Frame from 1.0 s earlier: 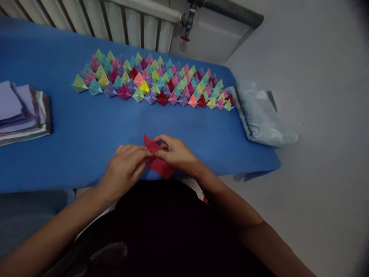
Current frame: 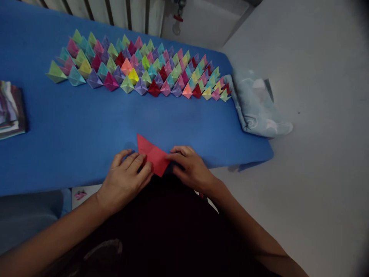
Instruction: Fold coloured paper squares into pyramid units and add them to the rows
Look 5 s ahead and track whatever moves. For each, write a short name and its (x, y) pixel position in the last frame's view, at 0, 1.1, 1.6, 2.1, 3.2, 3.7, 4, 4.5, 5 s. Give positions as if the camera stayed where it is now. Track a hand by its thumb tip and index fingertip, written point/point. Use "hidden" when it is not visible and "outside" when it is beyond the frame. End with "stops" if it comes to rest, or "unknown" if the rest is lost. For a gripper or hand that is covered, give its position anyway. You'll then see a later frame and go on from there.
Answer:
red origami paper: (153, 157) (150, 151) (150, 151) (151, 150) (148, 159) (143, 161) (149, 162) (147, 165) (156, 179)
left hand: (150, 169)/(150, 165) (148, 159)/(146, 163) (148, 158)/(144, 162) (147, 163)/(164, 158) (137, 178)/(140, 170) (136, 169)/(130, 158) (138, 171)/(134, 161) (139, 175)/(134, 171) (142, 184)/(136, 183)
right hand: (174, 164)/(163, 159) (169, 155)/(170, 159) (170, 155)/(171, 159) (172, 155)/(172, 157) (162, 166)/(160, 168) (155, 169)/(155, 171) (158, 168)/(159, 166) (161, 174)/(162, 174) (168, 165)/(162, 169)

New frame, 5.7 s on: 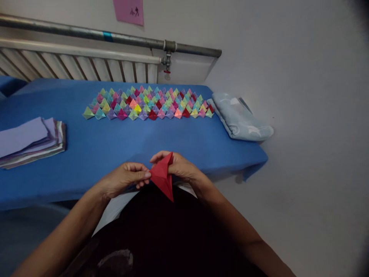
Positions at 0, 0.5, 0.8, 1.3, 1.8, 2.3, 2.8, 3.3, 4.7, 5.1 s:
red origami paper: (163, 175) (160, 173) (157, 177) (154, 173) (153, 169) (152, 152) stops
left hand: (154, 175)/(149, 178) (152, 162)/(153, 168) (153, 163)/(149, 169) (148, 162)/(143, 169) (149, 157)/(143, 165) (150, 143)/(146, 147) (150, 154)/(152, 155) (144, 156)/(151, 157) (148, 160)/(151, 160) (147, 158)/(149, 159)
right hand: (155, 173)/(151, 162) (157, 166)/(153, 163) (154, 169)/(149, 167) (167, 159)/(165, 153) (156, 168)/(158, 152) (159, 154)/(158, 150) (158, 156)/(156, 159) (164, 159)/(155, 156) (161, 156)/(156, 155) (160, 153)/(157, 154)

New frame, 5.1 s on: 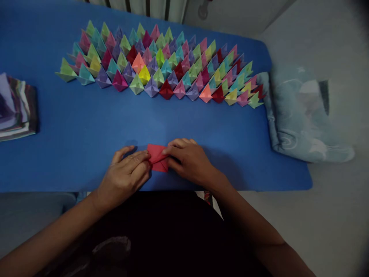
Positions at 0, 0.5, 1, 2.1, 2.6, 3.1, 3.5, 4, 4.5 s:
left hand: (149, 166)/(151, 166) (148, 160)/(146, 163) (147, 158)/(144, 163) (142, 171)/(155, 164) (153, 168)/(156, 164) (152, 168)/(154, 165) (150, 165)/(153, 163) (151, 168)/(150, 164) (148, 163)/(148, 162)
right hand: (168, 157)/(163, 156) (166, 149)/(166, 152) (165, 146)/(169, 151) (170, 144)/(173, 144) (170, 154)/(160, 156) (167, 156)/(161, 158) (165, 161)/(159, 159) (160, 158)/(156, 158) (158, 155)/(157, 157)

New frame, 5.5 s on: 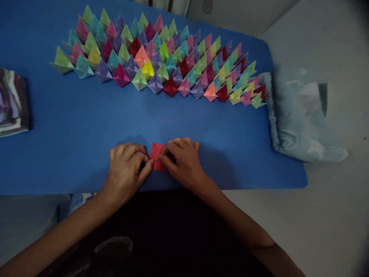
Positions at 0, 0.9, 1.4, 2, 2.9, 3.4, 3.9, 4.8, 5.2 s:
red origami paper: (159, 156) (159, 156) (158, 156) (161, 155) (163, 153) (162, 164) (159, 151) (160, 164) (161, 158)
left hand: (152, 159)/(148, 162) (144, 166)/(157, 163) (149, 169)/(158, 166) (155, 152)/(162, 137) (167, 165)/(164, 153) (159, 159)/(150, 161) (154, 147)/(152, 150) (148, 171)/(155, 168) (151, 160)/(148, 161)
right hand: (161, 152)/(163, 157) (162, 157)/(152, 153) (156, 153)/(153, 143) (195, 158)/(191, 147) (163, 154)/(157, 152) (162, 161)/(159, 162) (165, 150)/(162, 153) (172, 171)/(166, 167) (173, 162)/(171, 164)

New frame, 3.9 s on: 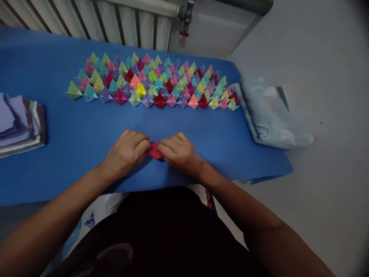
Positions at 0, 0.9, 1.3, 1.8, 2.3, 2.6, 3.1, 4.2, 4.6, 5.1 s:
red origami paper: (155, 151) (157, 163) (157, 158) stops
left hand: (150, 147)/(149, 151) (147, 169)/(153, 167) (149, 159)/(147, 162) (150, 156)/(145, 162) (150, 156)/(145, 160) (152, 158)/(154, 157) (147, 166)/(158, 161) (147, 171)/(157, 162) (144, 176)/(156, 164) (144, 174)/(155, 164)
right hand: (159, 149)/(158, 154) (168, 168)/(163, 166) (168, 161)/(167, 163) (168, 158)/(169, 163) (168, 157)/(169, 163) (168, 158)/(168, 162) (167, 157)/(168, 160) (157, 170)/(152, 156) (159, 171)/(153, 156) (165, 179)/(160, 162)

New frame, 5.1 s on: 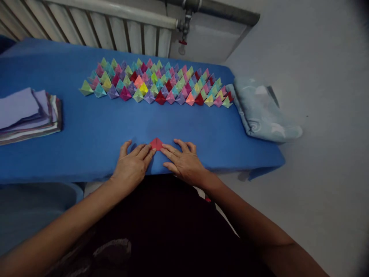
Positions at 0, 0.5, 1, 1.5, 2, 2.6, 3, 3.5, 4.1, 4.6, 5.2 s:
red origami paper: (157, 144) (156, 145) (156, 145) (157, 145) (159, 144) (158, 143) (163, 141) (164, 141) (165, 143) (164, 146) (164, 146)
left hand: (144, 157)/(155, 150) (145, 158)/(155, 149) (140, 161)/(153, 148) (154, 150)/(154, 145) (155, 146)/(154, 146) (155, 147)/(155, 143) (160, 147)/(158, 142) (160, 149)/(160, 144) (162, 151)/(162, 143) stops
right hand: (163, 163)/(160, 149) (167, 162)/(164, 149) (168, 162)/(165, 149) (173, 155)/(170, 142) (213, 135)/(193, 134) (192, 139)/(184, 138) (161, 143)/(163, 135) (162, 144)/(163, 135) (163, 147)/(161, 138) (164, 150)/(159, 140) (164, 151)/(160, 142)

